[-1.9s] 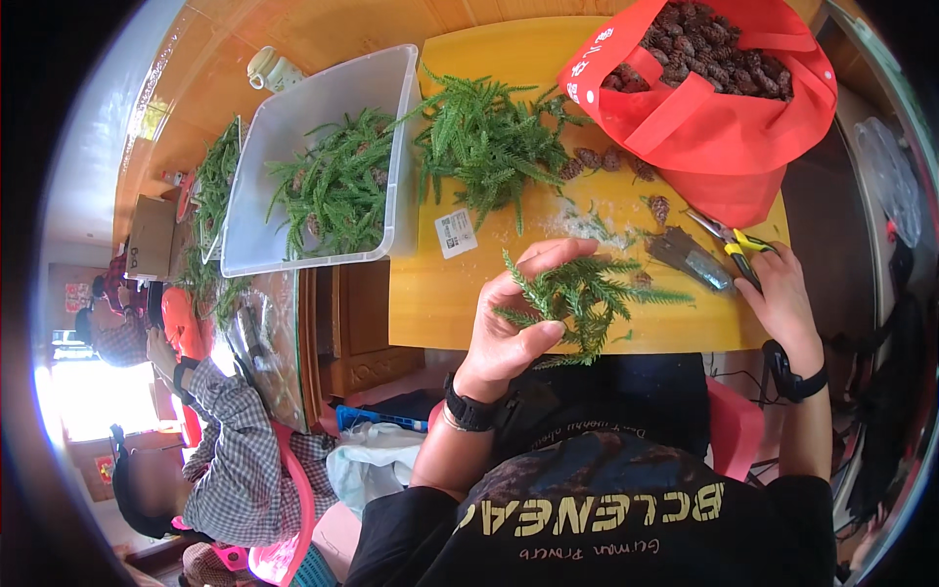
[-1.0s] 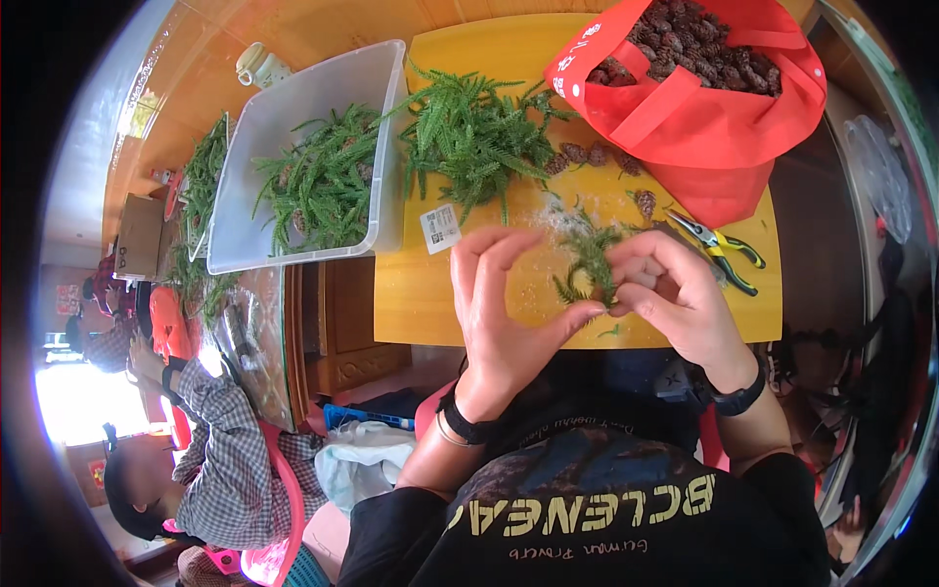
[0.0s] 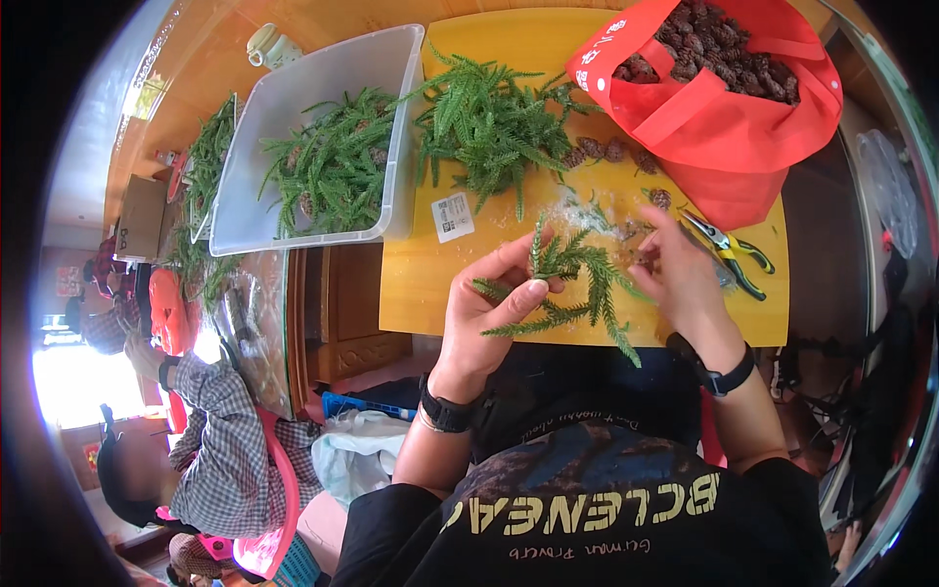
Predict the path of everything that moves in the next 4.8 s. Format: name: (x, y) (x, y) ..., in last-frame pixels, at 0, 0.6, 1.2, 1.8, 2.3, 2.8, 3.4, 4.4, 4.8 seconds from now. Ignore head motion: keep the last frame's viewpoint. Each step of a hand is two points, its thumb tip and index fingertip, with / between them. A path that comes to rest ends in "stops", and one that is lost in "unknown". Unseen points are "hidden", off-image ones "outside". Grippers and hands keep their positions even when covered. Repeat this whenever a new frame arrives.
green artificial pine sprig: (575, 282) (576, 275) (591, 287) (577, 300) (576, 307) (591, 297) (612, 326) (622, 334) (614, 332)
small brown pine cone: (646, 267) (632, 320) (613, 301) (602, 294) (603, 296) hidden hidden hidden hidden
left hand: (547, 284)/(541, 230) (559, 291)/(540, 275) (562, 312)/(578, 300) (564, 314)/(579, 294) (598, 323)/(581, 297) (595, 309)/(580, 289) (613, 335)/(594, 308) (641, 343)/(602, 311) (632, 329)/(597, 309)
right hand: (642, 270)/(645, 215) (616, 338)/(629, 300) (600, 324)/(624, 271) (595, 321)/(581, 249) (592, 325)/(584, 238) (609, 317)/(597, 245) (628, 324)/(613, 279) (625, 319)/(643, 298) (631, 312)/(650, 302)

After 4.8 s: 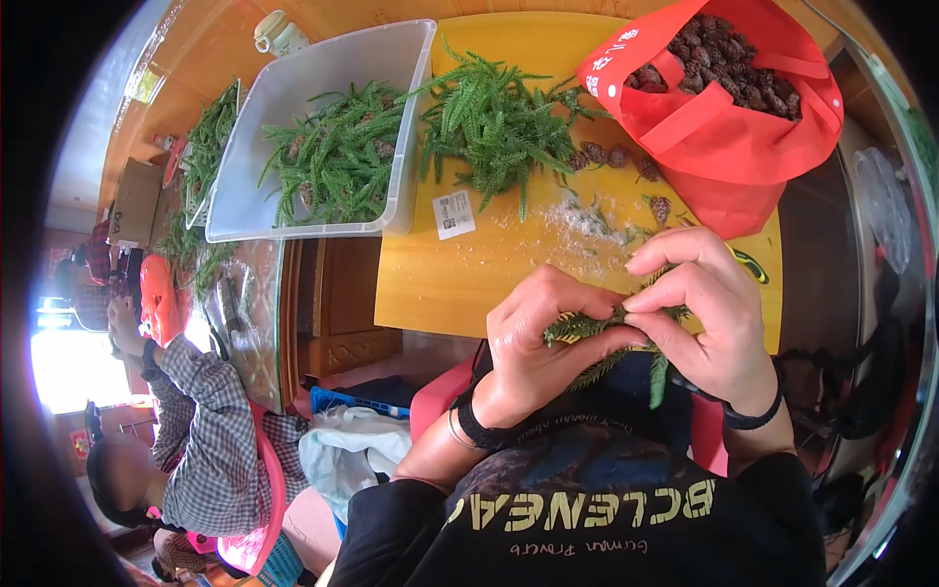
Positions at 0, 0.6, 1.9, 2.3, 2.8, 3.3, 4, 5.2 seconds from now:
green artificial pine sprig: (616, 335) (628, 327) (642, 343) (640, 345) (638, 336) (639, 326) (641, 367) (630, 376)
small brown pine cone: hidden hidden hidden hidden (633, 330) (620, 323) (624, 351) (638, 361)
yellow and black needle-nose pliers: (737, 258) (737, 258) (737, 258) (737, 258) (737, 258) (719, 254) (777, 242) (651, 243)
left hand: (633, 332)/(600, 311) (624, 331)/(609, 292) (637, 337)/(618, 306) (633, 339)/(620, 306) (629, 338)/(620, 306) (612, 338)/(599, 299) (619, 359)/(611, 316) (623, 376)/(619, 342)
right hand: (634, 316)/(653, 306) (640, 292)/(663, 291) (652, 332)/(666, 314) (653, 324)/(658, 309) (663, 344)/(673, 286) (723, 299)/(736, 260) (767, 296)/(765, 293) (660, 373)/(653, 330)

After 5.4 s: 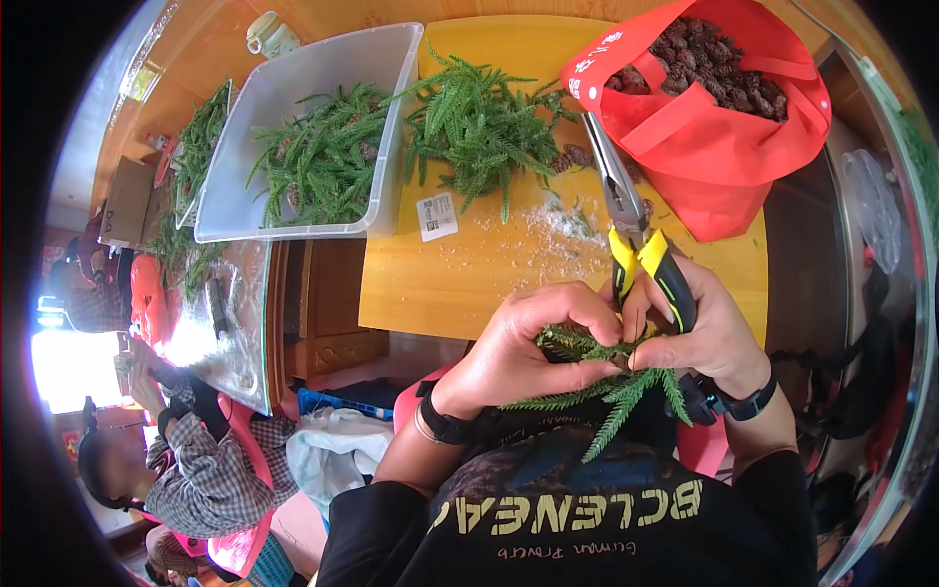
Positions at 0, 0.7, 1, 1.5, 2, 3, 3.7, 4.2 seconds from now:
green artificial pine sprig: (616, 376) (572, 391) (563, 402) (560, 409) (551, 418) (586, 372) (572, 376) (574, 368)
small brown pine cone: (606, 364) (559, 380) (549, 392) (547, 398) (542, 404) (571, 354) (558, 366) (558, 355)
yellow and black needle-nose pliers: (635, 242) (674, 324) (659, 340) (656, 351) (650, 357) (672, 327) (684, 317) (679, 306)
left hand: (608, 376)/(602, 344) (541, 376)/(552, 325) (543, 384)/(550, 332) (544, 399)/(554, 346) (538, 401)/(555, 350) (573, 369)/(548, 320) (551, 375)/(540, 321) (554, 364)/(531, 308)
right hand: (637, 371)/(633, 323) (695, 381)/(713, 334) (686, 386)/(699, 338) (684, 399)/(689, 350) (678, 408)/(680, 360) (692, 385)/(733, 335) (716, 386)/(742, 326) (702, 382)/(722, 327)

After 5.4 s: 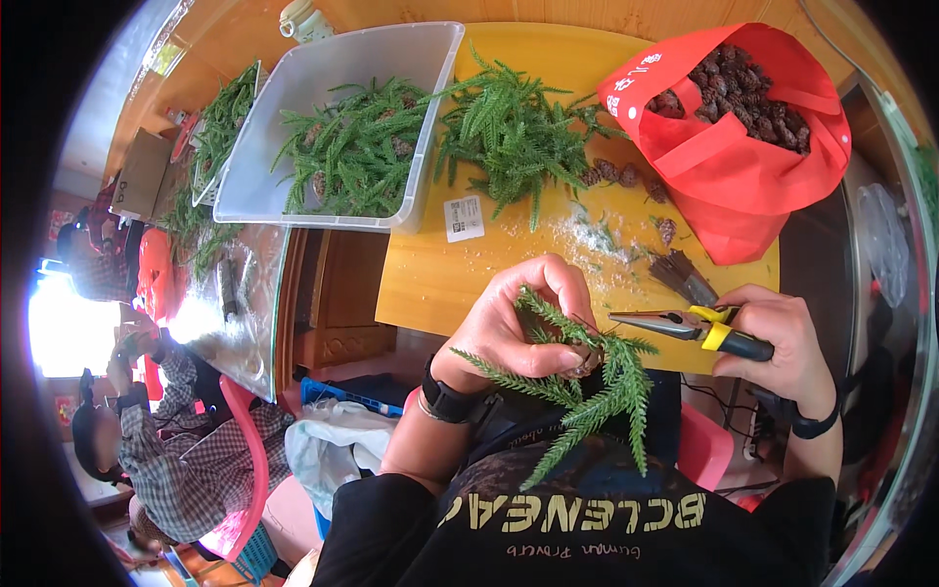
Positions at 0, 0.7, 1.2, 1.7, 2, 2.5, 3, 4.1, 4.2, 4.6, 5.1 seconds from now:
green artificial pine sprig: (602, 373) (606, 371) (603, 319) (596, 313) (622, 327) (622, 323) (620, 334) (623, 352) (622, 342) (630, 347) (611, 354)
small brown pine cone: (582, 361) (591, 358) (583, 333) (576, 310) (600, 337) (613, 325) (611, 329) hidden hidden (625, 344) (610, 346)
yellow and black needle-nose pliers: (698, 327) (687, 332) (697, 305) (684, 285) (606, 274) stops
left hand: (578, 366)/(566, 313) (591, 362)/(576, 314) (603, 317)/(596, 299) (578, 318)/(557, 280) (587, 346)/(566, 303) (610, 342)/(583, 308) (609, 338)/(586, 306) (626, 363)/(614, 324) (634, 350)/(622, 306) (632, 353)/(633, 312) (615, 335)/(612, 309)
right hand: (709, 388)/(740, 344) (706, 382)/(739, 346) (707, 361)/(743, 341) (698, 345)/(695, 324) (642, 333)/(644, 309) (640, 343)/(645, 299) (712, 316)/(684, 276) (651, 340)/(662, 321) (663, 324)/(671, 305) (665, 317)/(674, 304) (659, 336)/(654, 295)

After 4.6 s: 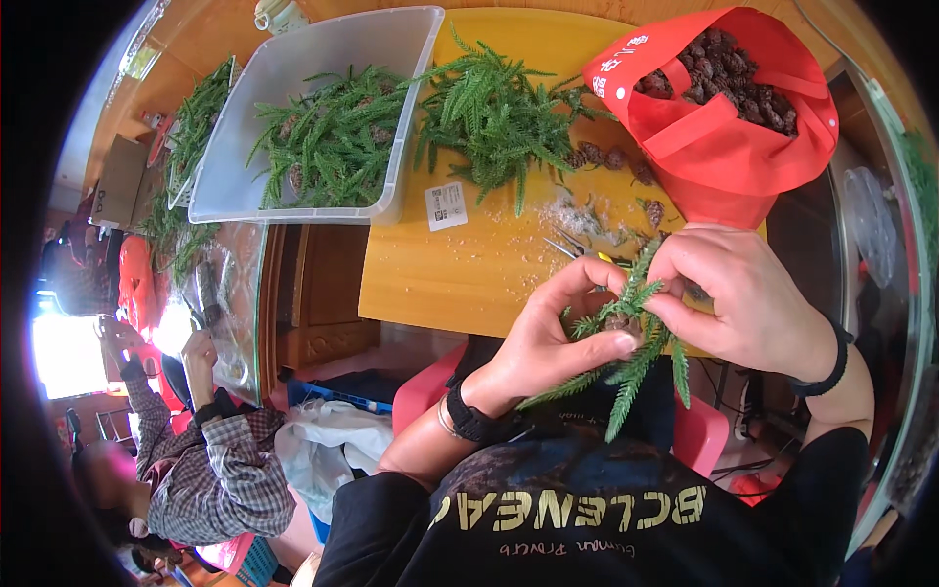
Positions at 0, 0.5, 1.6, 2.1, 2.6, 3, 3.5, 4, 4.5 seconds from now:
green artificial pine sprig: (628, 332) (608, 340) (604, 354) (605, 349) (615, 354) (623, 373) (638, 358) (626, 365) (620, 368)
small brown pine cone: (622, 329) (607, 332) (612, 345) (614, 344) (616, 342) (622, 358) (622, 359) (622, 359) (614, 358)
left hand: (631, 338)/(629, 296) (612, 320)/(607, 294) (608, 341)/(602, 309) (620, 334)/(616, 304) (617, 330)/(613, 297) (625, 356)/(622, 317) (641, 358)/(626, 327) (623, 354)/(616, 308) (617, 354)/(631, 307)
right hand: (663, 300)/(672, 286) (658, 320)/(653, 278) (649, 331)/(638, 303) (659, 305)/(661, 303) (660, 309)/(650, 300) (677, 321)/(667, 311) (672, 316)/(679, 302) (667, 311)/(659, 309) (675, 320)/(670, 305)

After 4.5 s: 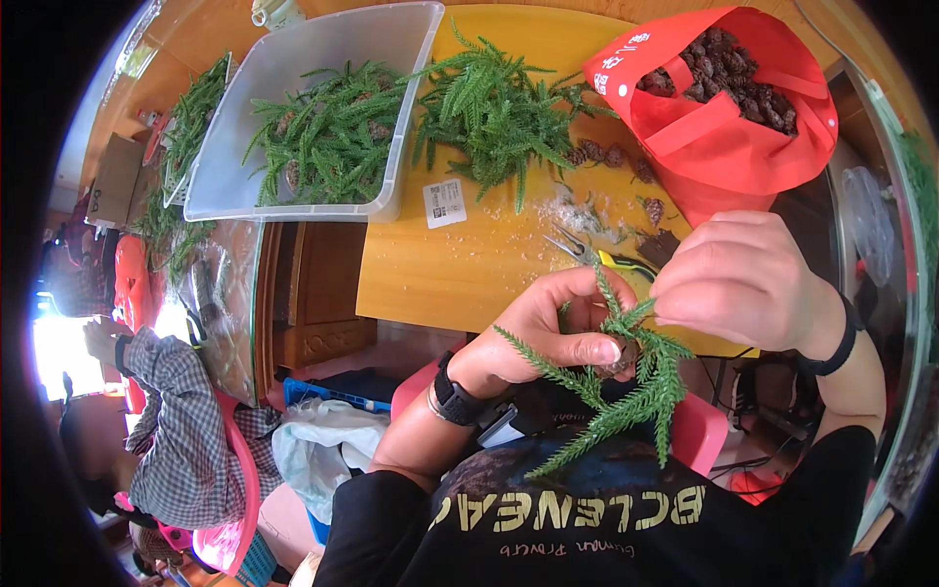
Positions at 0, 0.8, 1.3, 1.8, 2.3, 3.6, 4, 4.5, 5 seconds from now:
green artificial pine sprig: (624, 367) (622, 366) (611, 370) (624, 373) (605, 368) (617, 370) (616, 380) (637, 349) (613, 388)
small brown pine cone: (618, 357) (613, 352) (604, 355) (601, 355) (598, 355) (610, 359) (609, 369) (607, 374) (606, 378)
left hand: (621, 353)/(634, 305) (617, 343)/(633, 310) (611, 339)/(634, 313) (637, 355)/(642, 334) (603, 341)/(628, 316) (616, 359)/(621, 319) (612, 360)/(628, 320) (630, 355)/(627, 316) (614, 375)/(624, 341)
right hand: (679, 318)/(674, 303) (666, 312)/(667, 301) (657, 323)/(664, 304) (664, 328)/(673, 305) (667, 323)/(648, 300) (667, 311)/(657, 297) (658, 324)/(657, 314) (671, 311)/(678, 292) (671, 322)/(673, 322)

